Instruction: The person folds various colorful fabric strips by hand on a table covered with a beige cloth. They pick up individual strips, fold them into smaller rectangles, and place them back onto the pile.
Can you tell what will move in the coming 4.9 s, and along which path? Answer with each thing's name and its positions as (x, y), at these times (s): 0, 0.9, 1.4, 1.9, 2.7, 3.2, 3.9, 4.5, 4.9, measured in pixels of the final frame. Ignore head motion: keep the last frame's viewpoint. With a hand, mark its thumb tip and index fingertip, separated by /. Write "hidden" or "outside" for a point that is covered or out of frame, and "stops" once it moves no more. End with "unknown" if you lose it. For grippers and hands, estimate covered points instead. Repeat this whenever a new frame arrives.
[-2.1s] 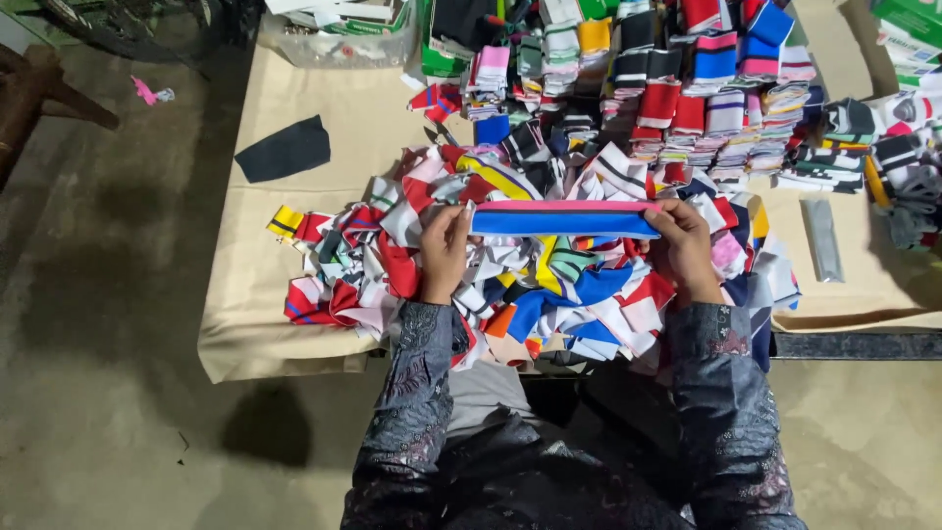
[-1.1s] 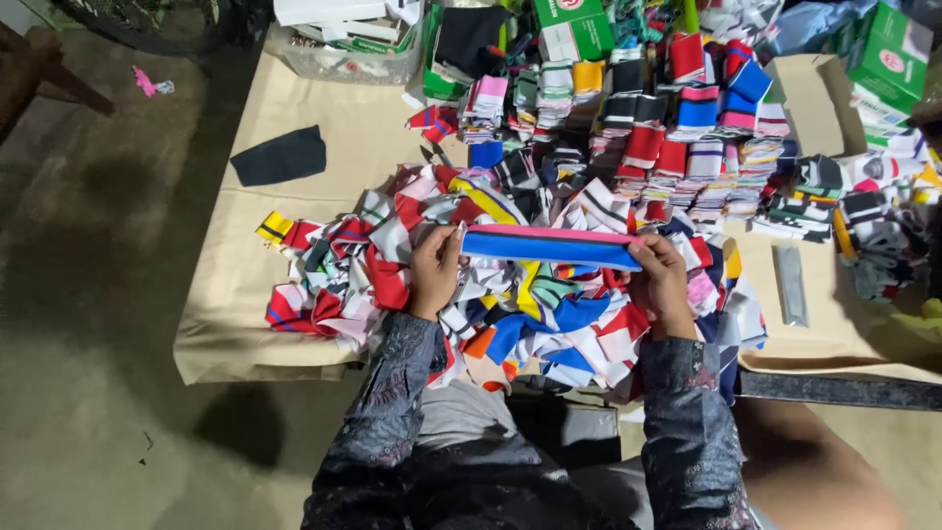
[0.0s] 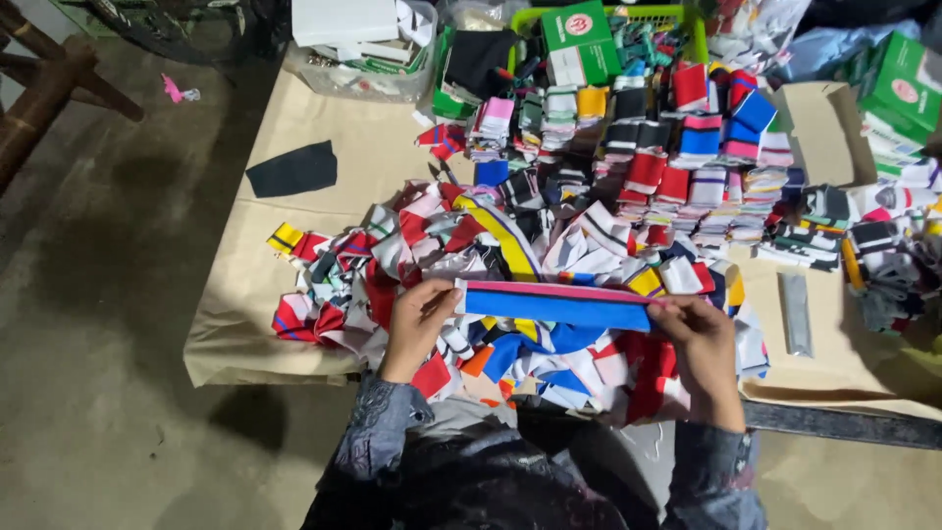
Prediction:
blue fabric strip with pink edge: (556, 305) (555, 276) (549, 233) (570, 295) (589, 342) (586, 272) (557, 355) (598, 284) (592, 295)
left hand: (464, 294)/(459, 288) (474, 277)/(473, 273) (488, 224)/(490, 221) (520, 296)/(514, 283) (496, 307)/(476, 306) (445, 279)/(434, 260) (446, 260)/(435, 224) (432, 352)/(408, 313) (424, 362)/(422, 359)
right hand: (642, 306)/(656, 295) (638, 253)/(643, 253) (607, 222)/(612, 215) (585, 281)/(586, 272) (601, 330)/(599, 331) (596, 290)/(595, 287) (527, 286)/(522, 288) (597, 305)/(604, 303) (592, 314)/(598, 314)

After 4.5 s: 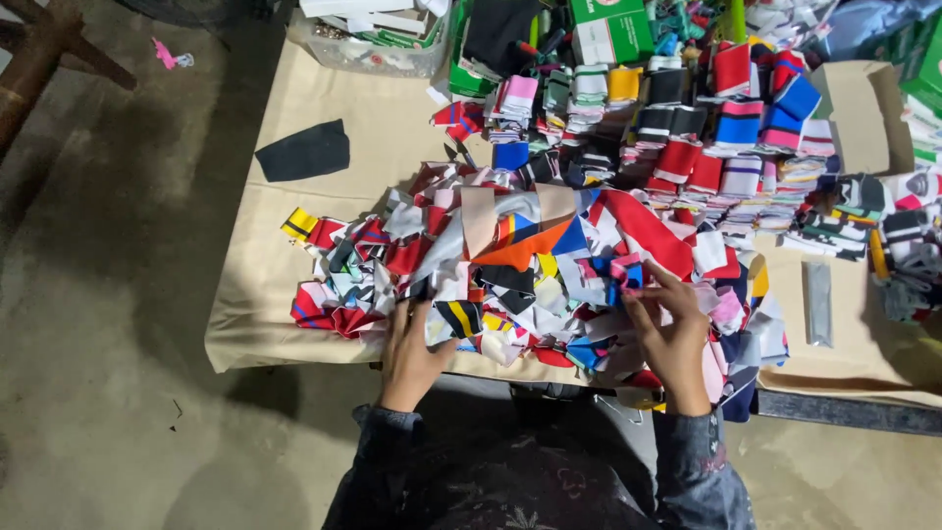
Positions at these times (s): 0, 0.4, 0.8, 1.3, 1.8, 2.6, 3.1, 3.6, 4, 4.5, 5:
blue fabric strip with pink edge: (624, 277) (613, 284) (626, 288) (585, 336) (574, 329) (581, 322) (601, 311) (625, 258) (665, 310) (728, 345) (777, 356)
left hand: (455, 343)/(429, 305) (447, 354)/(445, 350) (466, 373)/(469, 358) (476, 377)/(468, 386) (495, 403)/(503, 375) (536, 421)/(538, 424) (615, 417)/(615, 383) (603, 420)/(606, 421) (668, 418)/(651, 412) (686, 343)/(702, 324) (746, 373)/(795, 359)
right hand: (622, 298)/(630, 296) (614, 303)/(620, 304) (648, 312)/(655, 313) (608, 345)/(608, 348) (573, 359)/(578, 352) (574, 373)/(572, 368) (644, 323)/(650, 316) (666, 239)/(673, 233) (793, 320)/(799, 318) (869, 410)/(871, 407) (886, 362)/(889, 364)

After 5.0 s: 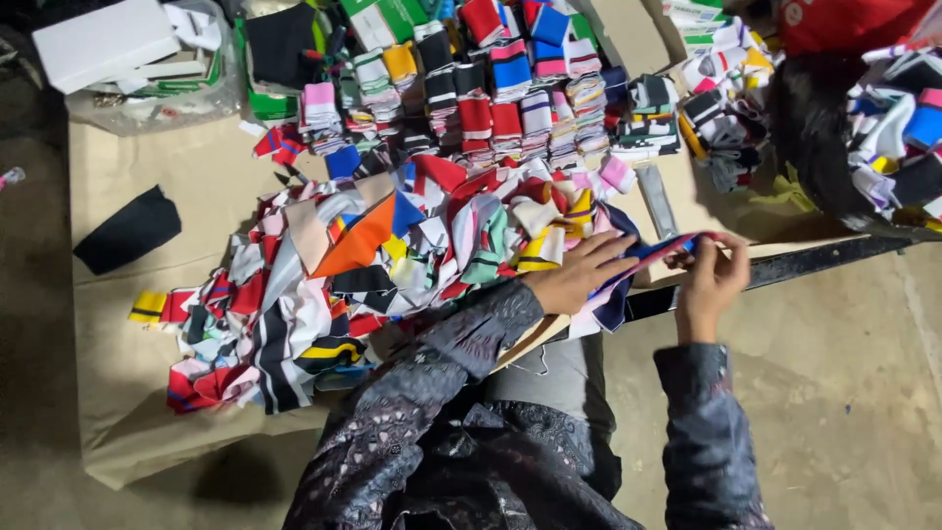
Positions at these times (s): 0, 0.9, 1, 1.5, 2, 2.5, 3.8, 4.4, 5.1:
blue fabric strip with pink edge: (648, 261) (468, 170) (470, 173) (465, 196) stops
long red fabric strip with pale pink back: hidden (509, 161) (520, 160) (520, 160) (520, 160) (520, 160) (460, 294) (471, 292) (533, 282)
left hand: (609, 288)/(638, 260) (470, 180)/(449, 144) (482, 186)/(458, 161) (588, 288)/(584, 297) (613, 334)/(612, 344) (514, 337)/(517, 324) (450, 314)/(451, 315) (444, 297)/(450, 306) (493, 382)/(478, 357)
right hand: (708, 235)/(711, 235) (628, 244)/(633, 240) (634, 245)/(637, 242) (653, 247)/(655, 244) (637, 344)/(626, 320) (618, 320)/(638, 298) (456, 334)/(451, 341) (468, 335)/(456, 341) (572, 272)/(564, 276)

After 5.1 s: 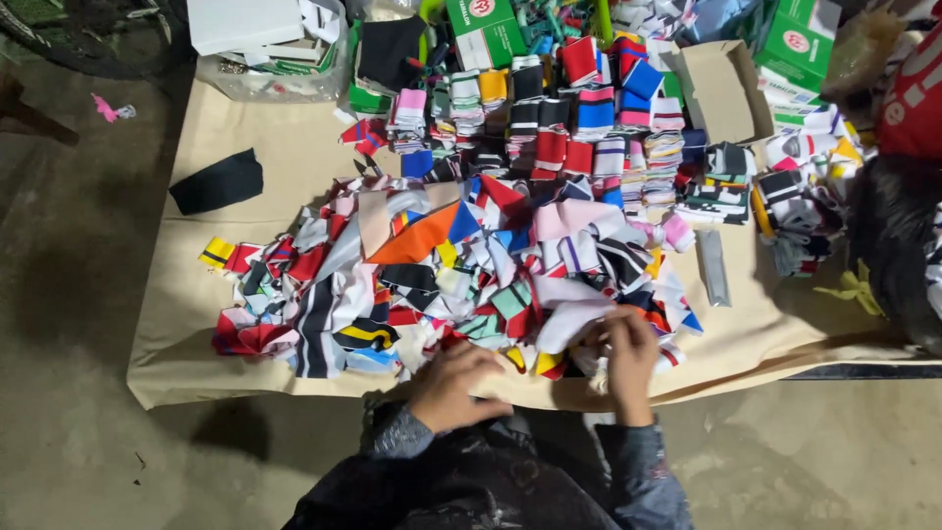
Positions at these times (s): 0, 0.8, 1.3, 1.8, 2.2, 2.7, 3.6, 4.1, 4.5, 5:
long red fabric strip with pale pink back: (571, 317) (568, 227) (499, 305) (477, 323) (434, 337) (473, 325) (429, 359) (392, 356) (413, 385) (405, 361)
left hand: (510, 403)/(501, 375) (490, 388)/(489, 390) (446, 320)/(488, 326) (417, 340)/(428, 342) (409, 381)/(427, 348) (431, 343)/(423, 350) (442, 362)/(448, 385) (316, 315)/(337, 311) (406, 345)/(406, 324) (389, 297)/(401, 289)
right hand: (610, 317)/(603, 319) (545, 248)/(550, 244) (471, 350)/(462, 342) (553, 351)/(551, 345) (520, 305)/(515, 267) (508, 391)/(517, 371) (457, 401)/(445, 345) (469, 372)/(457, 360) (461, 368)/(454, 338) (413, 403)/(419, 420)

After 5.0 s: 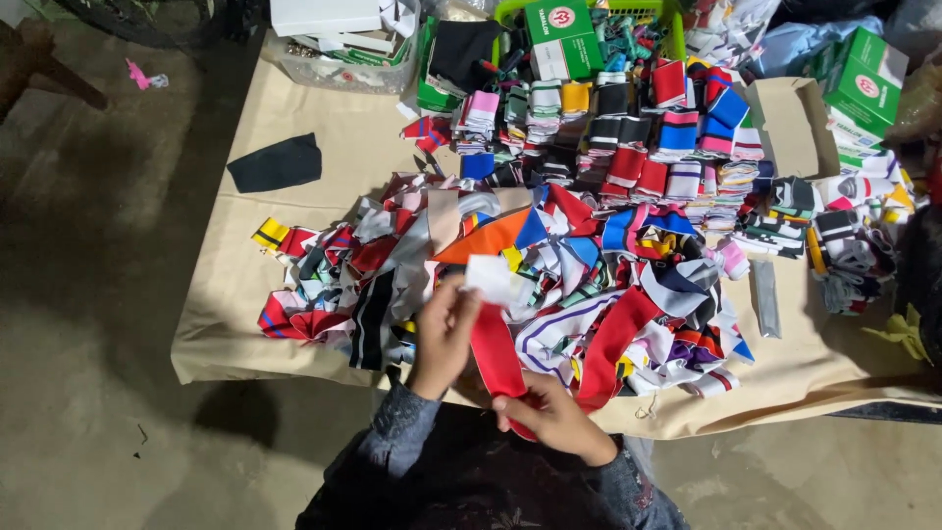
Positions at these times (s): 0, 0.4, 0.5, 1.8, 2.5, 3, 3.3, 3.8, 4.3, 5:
long red fabric strip with pale pink back: (499, 361) (472, 339) (476, 340) (519, 355) (473, 343) (440, 323) (421, 319) (500, 312) (521, 348) (530, 374)
left hand: (477, 295)/(484, 288) (386, 272)/(378, 253) (400, 279)/(389, 255) (512, 393)/(513, 349) (430, 322)/(435, 283) (367, 297)/(342, 260) (342, 299)/(310, 262) (333, 306)/(294, 266) (522, 382)/(535, 349) (504, 411)/(517, 399)
right hand: (494, 403)/(496, 420) (544, 397)/(541, 400) (548, 396)/(541, 396) (526, 383)/(522, 366) (533, 382)/(526, 376) (549, 380)/(544, 366) (555, 379)/(553, 364) (706, 331)/(692, 316) (519, 400)/(518, 370) (522, 405)/(512, 393)

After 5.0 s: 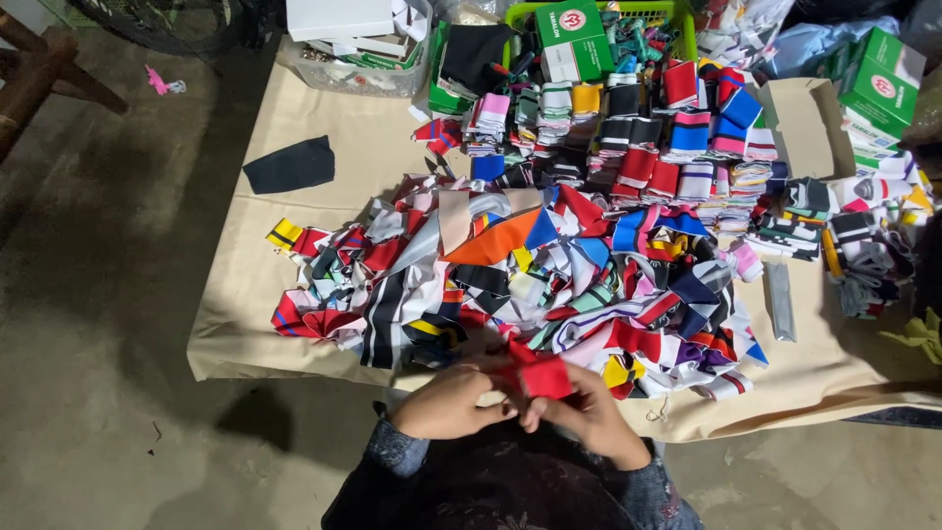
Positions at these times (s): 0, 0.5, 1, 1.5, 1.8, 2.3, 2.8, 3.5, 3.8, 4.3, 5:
long red fabric strip with pale pink back: (540, 375) (532, 374) (565, 376) (567, 382) (536, 385) (506, 355) (528, 363) (532, 376) (536, 397) (521, 382) (517, 383)
left hand: (514, 413)/(527, 401) (519, 379)/(525, 331) (516, 371)/(536, 375) (517, 392)/(522, 384) (540, 391)/(562, 364) (495, 340)/(501, 302) (536, 385)/(542, 326) (505, 393)/(509, 394) (552, 392)/(543, 384) (505, 376)/(509, 354) (516, 380)/(502, 377)
right hand: (532, 406)/(522, 394) (538, 409)/(529, 411) (585, 401)/(554, 379) (567, 407)/(545, 393) (533, 412)/(515, 413) (536, 395)/(514, 389) (526, 411)/(516, 382) (543, 388)/(526, 388) (536, 394)/(523, 396) (536, 409)/(525, 397) (535, 403)/(524, 395)

